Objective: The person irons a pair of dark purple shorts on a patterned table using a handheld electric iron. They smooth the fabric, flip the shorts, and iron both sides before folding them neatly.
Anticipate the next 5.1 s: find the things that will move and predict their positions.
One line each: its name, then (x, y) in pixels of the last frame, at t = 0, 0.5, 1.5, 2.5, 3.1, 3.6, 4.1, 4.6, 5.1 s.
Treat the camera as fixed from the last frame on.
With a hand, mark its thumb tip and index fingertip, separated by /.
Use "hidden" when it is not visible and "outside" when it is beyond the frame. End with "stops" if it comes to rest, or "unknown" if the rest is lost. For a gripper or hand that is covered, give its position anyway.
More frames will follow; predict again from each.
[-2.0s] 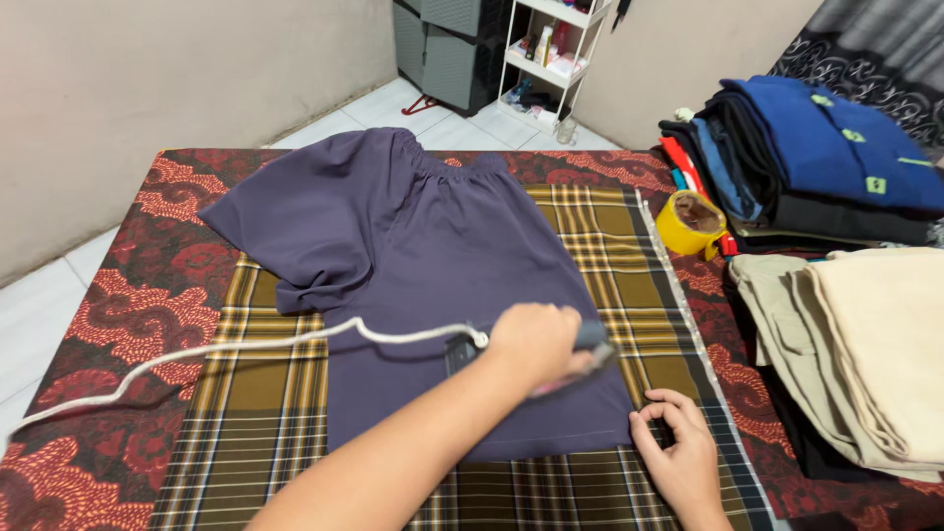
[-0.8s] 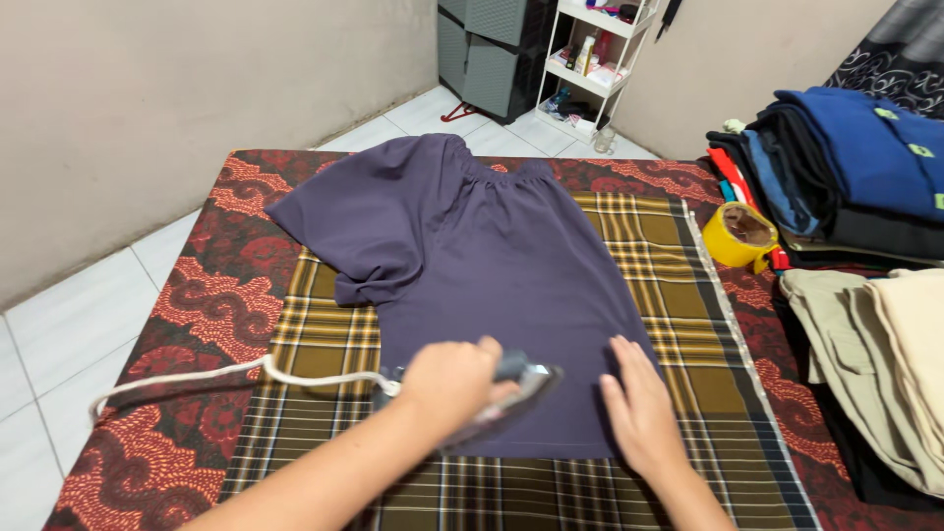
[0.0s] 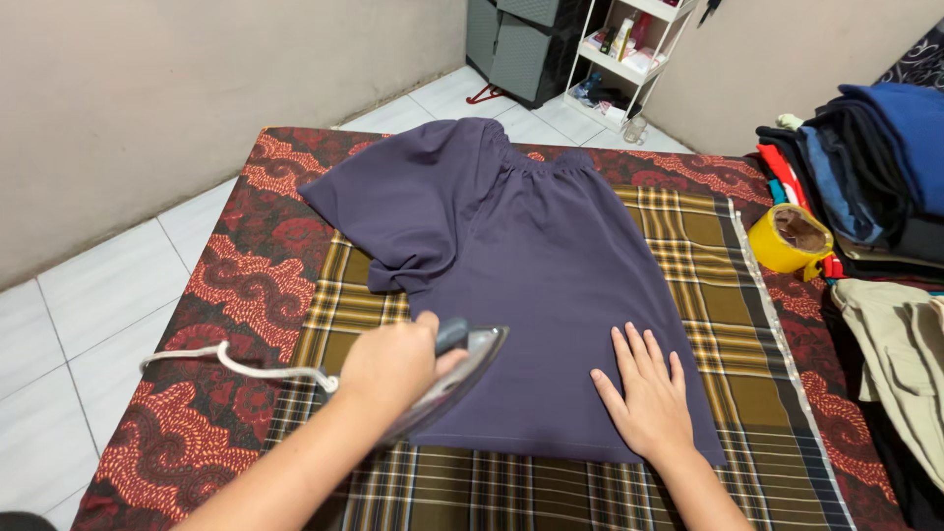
grey electric iron: (428, 381) (419, 343) (301, 379) (290, 384) (303, 365) (300, 372) (438, 360) (470, 270) (470, 350)
dark purple shorts: (516, 274) (516, 274) (516, 274) (522, 289) (518, 312) stops
left hand: (463, 351)/(421, 340) (427, 333)/(419, 281) (314, 375)/(272, 340) (442, 388)/(441, 381) (301, 351)/(261, 325) (308, 330)/(271, 330) (470, 322)/(430, 316) (503, 229)/(471, 226) (500, 310)/(463, 306)
right hand: (595, 374)/(620, 330) (593, 375)/(618, 332) (595, 374)/(619, 334) (691, 414)/(714, 386) (695, 438)/(698, 414) (643, 348)/(653, 345) (655, 348)/(661, 350) stops

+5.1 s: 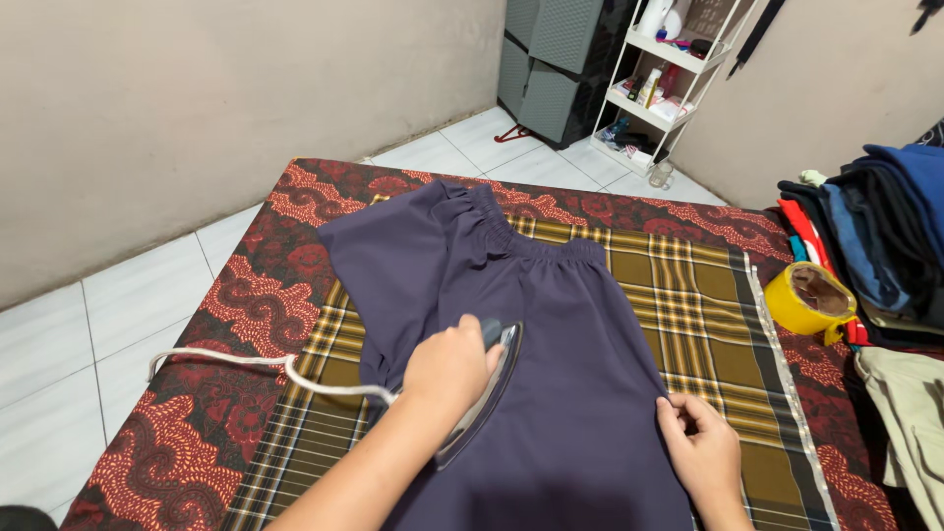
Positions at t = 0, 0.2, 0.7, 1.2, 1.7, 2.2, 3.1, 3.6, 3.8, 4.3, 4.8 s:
grey electric iron: (469, 386) (494, 332) (500, 385) (530, 317) (528, 399) (549, 331) (480, 346) (470, 300) (478, 310) (551, 399) (577, 351)
left hand: (501, 349)/(466, 342) (525, 296)/(492, 289) (540, 356)/(505, 343) (569, 286)/(537, 278) (581, 369)/(544, 357) (589, 301)/(557, 291) (516, 315)/(480, 305) (502, 261)/(466, 260) (509, 275)/(476, 270) (596, 374)/(559, 363) (628, 332)/(594, 316)
right hand: (662, 404)/(667, 403) (664, 405)/(670, 404) (665, 403)/(670, 405) (668, 403)/(673, 405) (666, 402)/(670, 404) (674, 401)/(677, 403) (677, 403)/(680, 405) (675, 401)/(678, 404) (675, 401)/(678, 403) (673, 403)/(679, 401) (683, 399)/(682, 399)

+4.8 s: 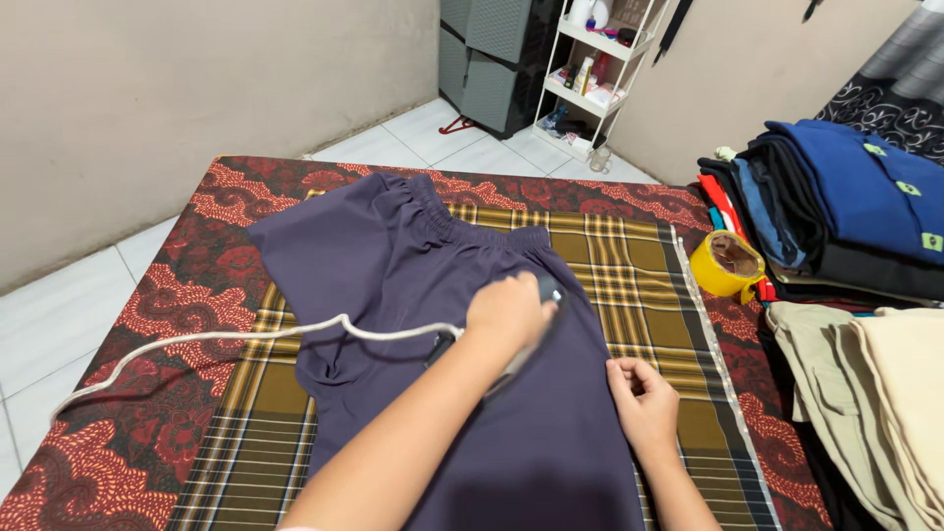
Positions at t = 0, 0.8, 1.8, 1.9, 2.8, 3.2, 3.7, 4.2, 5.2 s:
grey electric iron: (510, 330) (520, 315) (521, 308) (514, 321) (543, 415) (419, 397) (431, 347) (278, 459) (186, 414)
dark purple shorts: (443, 310) (443, 310) (443, 310) (443, 310) (443, 310) (443, 310) (443, 310) (443, 310) (496, 395)
left hand: (555, 307)/(524, 295) (570, 301)/(543, 285) (561, 286)/(534, 273) (554, 303)/(528, 290) (600, 405)/(573, 385) (458, 368)/(424, 355) (457, 315)/(430, 304) (301, 444)/(262, 424) (457, 404)/(479, 394)
right hand: (612, 365)/(612, 365) (609, 365)/(611, 369) (617, 366)/(621, 370) (616, 367)/(621, 372) (646, 360)/(644, 360) (586, 377)/(610, 369) (601, 372)/(613, 381) (562, 355)/(594, 342) (547, 452)/(542, 426)

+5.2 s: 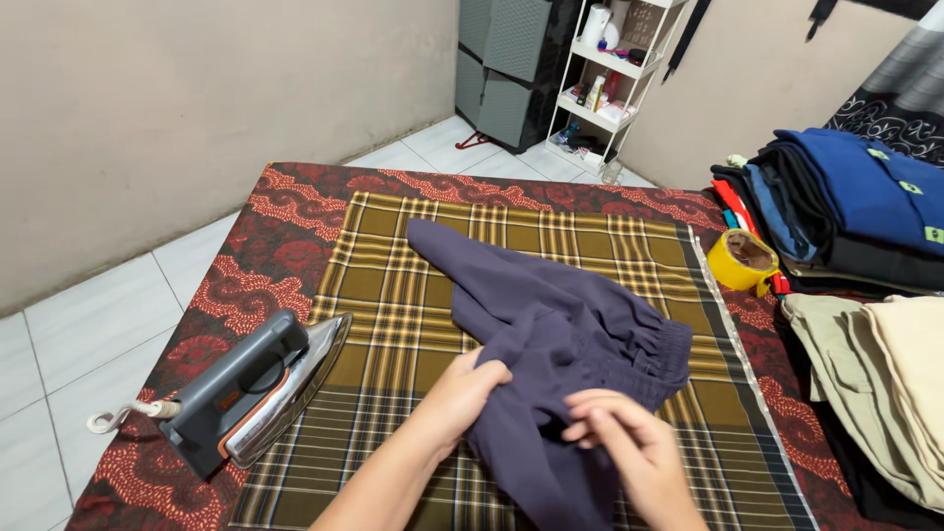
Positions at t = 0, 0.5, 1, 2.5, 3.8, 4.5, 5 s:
grey electric iron: (257, 392) (257, 392) (257, 392) (257, 392) (257, 392) (336, 360) (424, 328)
dark purple shorts: (558, 354) (586, 392) (631, 318) (587, 339) (585, 329) stops
left hand: (513, 372)/(530, 365) (576, 518)/(593, 501) (462, 298)/(480, 281) (434, 275)/(431, 276) (450, 379)/(443, 333) (369, 318)/(332, 307) (475, 299)/(437, 290)
right hand: (592, 417)/(584, 396) (620, 413)/(623, 371) unknown

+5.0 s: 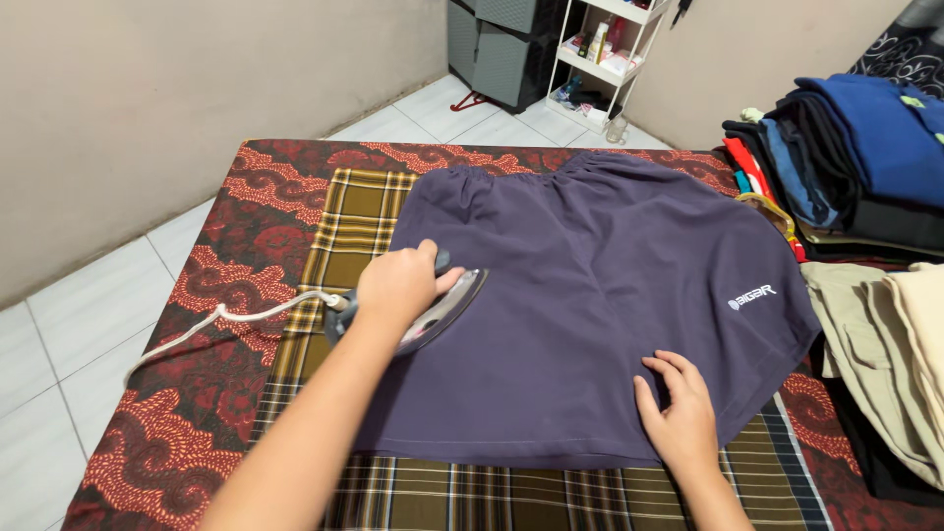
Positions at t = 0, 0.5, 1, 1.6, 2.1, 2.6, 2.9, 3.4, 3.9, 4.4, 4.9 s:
grey electric iron: (413, 307) (443, 384) (458, 291) (474, 311) (482, 344) (480, 286) (500, 357) (507, 302) (538, 383) (563, 411) (558, 420)
left hand: (464, 277)/(424, 268) (503, 377)/(458, 354) (519, 267)/(479, 252) (531, 296)/(491, 279) (548, 333)/(501, 317) (541, 268)/(503, 254) (564, 347)/(520, 329) (571, 287)/(531, 273) (615, 382)/(571, 359) (643, 435)/(601, 398) (634, 443)/(594, 408)
right hand: (642, 383)/(649, 365) (654, 375)/(665, 354) (674, 356)/(680, 353) (673, 352)/(679, 351) (672, 353)/(676, 351) (669, 356)/(677, 352) (662, 362)/(672, 352) (677, 358)/(683, 357) (679, 357)/(684, 355) (685, 355)/(691, 354) (702, 349)/(701, 342)

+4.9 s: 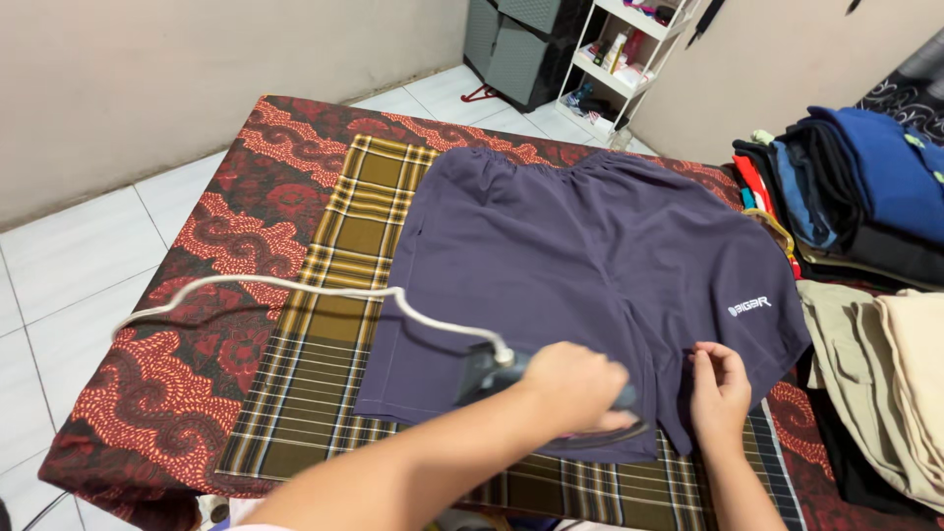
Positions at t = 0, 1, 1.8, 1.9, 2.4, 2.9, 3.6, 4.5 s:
grey electric iron: (558, 401) (397, 320) (386, 297) (374, 328) (279, 304) (279, 304) (279, 304) (317, 308)
dark purple shorts: (593, 295) (593, 295) (593, 295) (593, 295) (593, 295) (590, 308) (565, 327) (556, 321)
left hand: (630, 427)/(593, 392) (460, 296)/(415, 287) (444, 275)/(402, 264) (430, 303)/(387, 291) (346, 263)/(324, 226) (377, 362)/(377, 343) (323, 397)/(323, 380) (342, 270)/(309, 252)
right hand: (697, 349)/(697, 343) (545, 367)/(567, 324) (547, 371)/(567, 326) (549, 378)/(567, 333) (566, 443)/(569, 384) (603, 437)/(604, 425) (606, 511)/(601, 503) (666, 388)/(665, 367)

